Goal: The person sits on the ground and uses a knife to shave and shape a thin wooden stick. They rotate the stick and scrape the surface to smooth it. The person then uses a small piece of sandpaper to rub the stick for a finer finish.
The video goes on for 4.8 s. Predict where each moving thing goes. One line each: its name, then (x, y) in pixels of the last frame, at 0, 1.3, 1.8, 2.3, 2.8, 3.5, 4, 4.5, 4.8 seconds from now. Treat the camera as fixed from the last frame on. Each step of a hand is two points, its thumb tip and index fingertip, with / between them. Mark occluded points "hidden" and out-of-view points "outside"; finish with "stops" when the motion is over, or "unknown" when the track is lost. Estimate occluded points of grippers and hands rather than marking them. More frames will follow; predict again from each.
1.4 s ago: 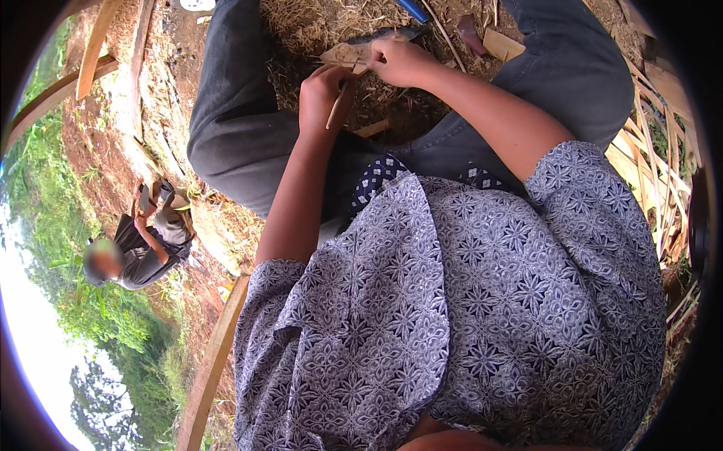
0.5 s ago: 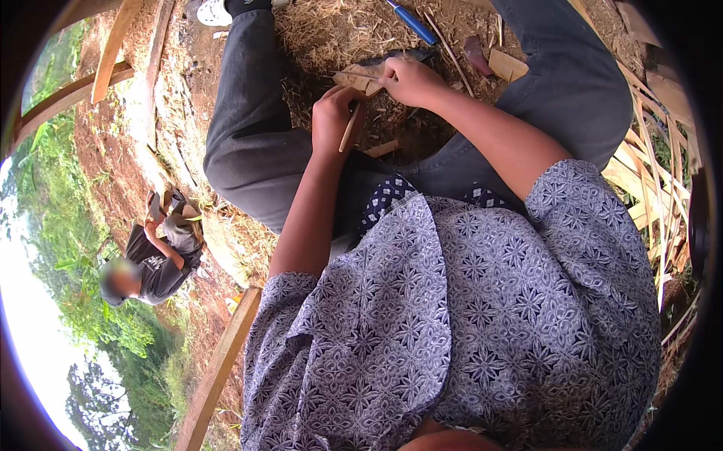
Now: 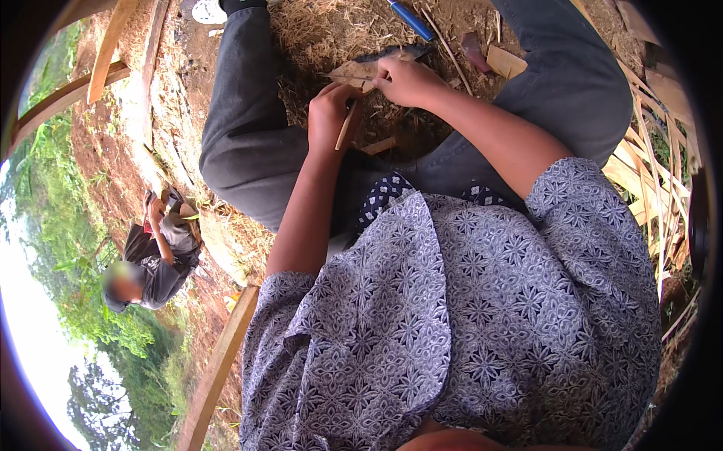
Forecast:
thin wooden stick: (349, 117) (353, 122) (355, 120) (357, 133) (359, 137) (361, 135) (361, 132) (356, 132) (348, 127)
small thin metal blade: (355, 78) (361, 78) (357, 79) (358, 88) (360, 95) (376, 89) (382, 89) (381, 90) (373, 90)
left hand: (361, 100)/(359, 96) (361, 102)/(361, 98) (363, 103)/(363, 99) (365, 113)/(365, 110) (368, 116)/(367, 111) (371, 114)/(369, 111) (373, 113)/(370, 110) (371, 114)/(367, 110) (365, 109)/(361, 108)
right hand: (379, 82)/(388, 79) (380, 83)/(391, 80) (378, 81)/(394, 80) (379, 90)/(395, 89) (382, 92)/(400, 92) (390, 88)/(408, 89) stops

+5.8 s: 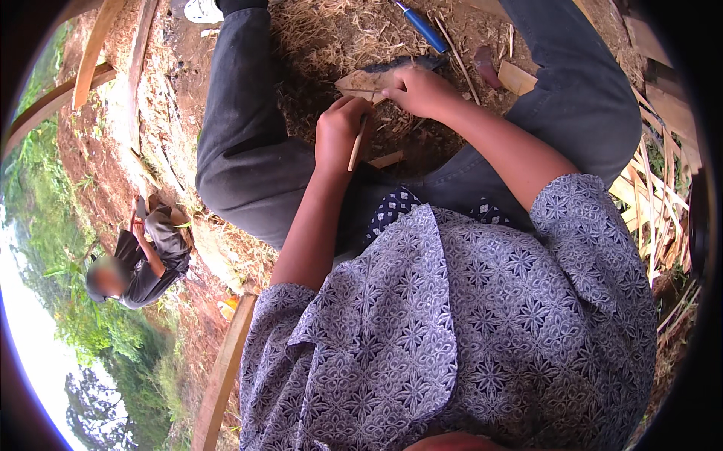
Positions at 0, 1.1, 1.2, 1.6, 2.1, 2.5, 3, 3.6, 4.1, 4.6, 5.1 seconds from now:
thin wooden stick: (361, 132) (369, 134) (370, 136) (371, 136) (370, 135) (369, 134) (375, 139) (375, 138) (374, 138) (379, 140) (380, 140)
left hand: (371, 113)/(368, 111) (372, 118)/(376, 112) (372, 119)/(376, 113) (373, 116)/(376, 113) (371, 117)/(376, 110) (371, 117)/(377, 110) (374, 123)/(381, 113) (374, 121)/(381, 112) (373, 118)/(378, 112) (378, 121)/(382, 117) (379, 121)/(383, 116)

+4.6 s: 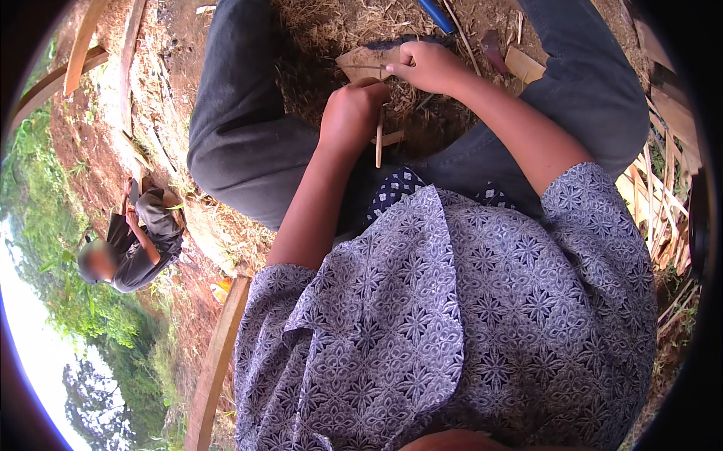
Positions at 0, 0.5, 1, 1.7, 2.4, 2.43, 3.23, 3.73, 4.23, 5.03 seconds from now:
thin wooden stick: (380, 121) (381, 121) (378, 120) (383, 120) (379, 117) (379, 117) (366, 114) (363, 113) (345, 106) (285, 129)
small thin metal blade: (372, 67) (372, 66) (370, 68) (378, 65) (377, 58) (376, 58) (377, 67) (373, 65) (374, 53) (354, 41)
left hand: (380, 102)/(384, 98) (380, 102)/(385, 97) (379, 101)/(384, 95) (383, 100)/(389, 96) (379, 98)/(384, 94) (379, 98)/(384, 94) (374, 95)/(381, 90) (373, 92)/(376, 89) (366, 85)/(366, 85) (318, 92)/(296, 61)
right hand: (391, 70)/(411, 68) (392, 69)/(412, 67) (390, 69)/(410, 66) (396, 68)/(416, 66) (392, 64)/(414, 63) (391, 63)/(412, 62) (396, 67)/(416, 67) (393, 66)/(412, 66) (391, 58)/(408, 59) (380, 23)/(364, 34)

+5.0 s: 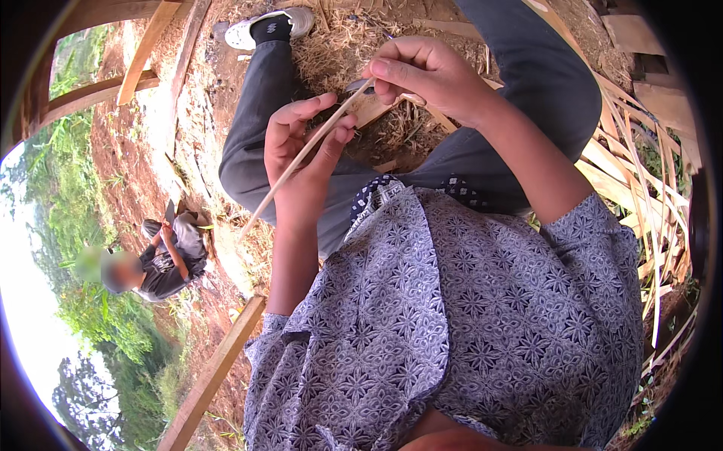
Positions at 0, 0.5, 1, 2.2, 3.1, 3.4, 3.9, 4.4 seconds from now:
thin wooden stick: (305, 152) (324, 182) (328, 187) (363, 152) (368, 157) stops
small thin metal blade: (357, 86) hidden hidden (376, 108) (382, 102) (377, 105) (372, 110) (382, 103)
left hand: (331, 125)/(315, 101) (316, 144)/(356, 134) (325, 138)/(360, 131) (372, 113)/(371, 122) (379, 117)/(374, 124) (378, 118)/(375, 126) stops
right hand: (374, 70)/(365, 80) (378, 70)/(344, 82) (358, 67)/(345, 78) (391, 112)/(388, 103) (396, 104)/(400, 101) (392, 107)/(396, 104) (388, 112)/(392, 110) (394, 107)/(397, 102)

